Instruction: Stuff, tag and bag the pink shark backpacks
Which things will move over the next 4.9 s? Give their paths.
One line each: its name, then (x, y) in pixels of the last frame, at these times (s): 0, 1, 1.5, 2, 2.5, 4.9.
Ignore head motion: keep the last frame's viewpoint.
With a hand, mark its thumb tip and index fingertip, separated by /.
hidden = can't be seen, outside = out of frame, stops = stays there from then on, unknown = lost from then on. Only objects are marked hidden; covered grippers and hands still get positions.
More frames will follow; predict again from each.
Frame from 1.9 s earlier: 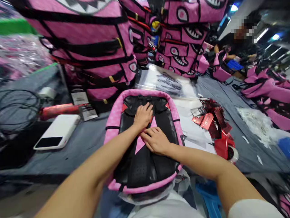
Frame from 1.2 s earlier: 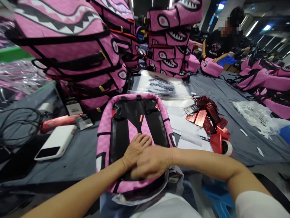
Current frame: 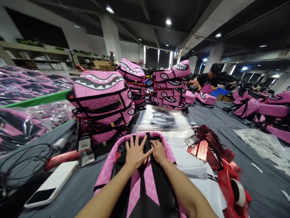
pink shark backpack: (141, 179) (141, 168) (141, 173) (141, 188) (141, 188) hidden
clear plastic bag: (162, 119) (160, 118) (151, 123) (155, 148) (147, 157) hidden
left hand: (151, 151)/(145, 139) (151, 154)/(147, 141) (156, 152)/(158, 146) (147, 165)/(146, 166) (128, 176)/(125, 173) unknown
right hand: (152, 146)/(150, 142) (161, 123)/(162, 125) (167, 108)/(170, 115) (170, 152)/(170, 153) (153, 152)/(153, 159) unknown

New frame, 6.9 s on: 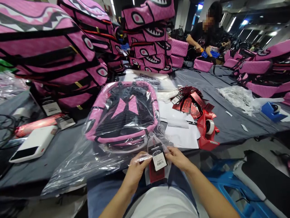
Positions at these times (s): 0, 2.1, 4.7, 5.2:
clear plastic bag: (119, 127) (127, 125) (131, 131) (130, 126)
left hand: (152, 156)/(149, 158) (168, 119)/(169, 113) (81, 187)/(77, 187) (73, 162)/(78, 161)
right hand: (163, 155)/(162, 156) (186, 139)/(184, 141) (186, 140)/(189, 139) (180, 123)/(179, 126)

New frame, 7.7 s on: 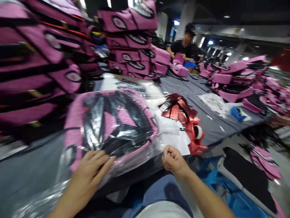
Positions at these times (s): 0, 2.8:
left hand: (110, 165)/(110, 168) (86, 173)/(94, 168)
right hand: (163, 155)/(166, 158) (151, 170)/(155, 171)

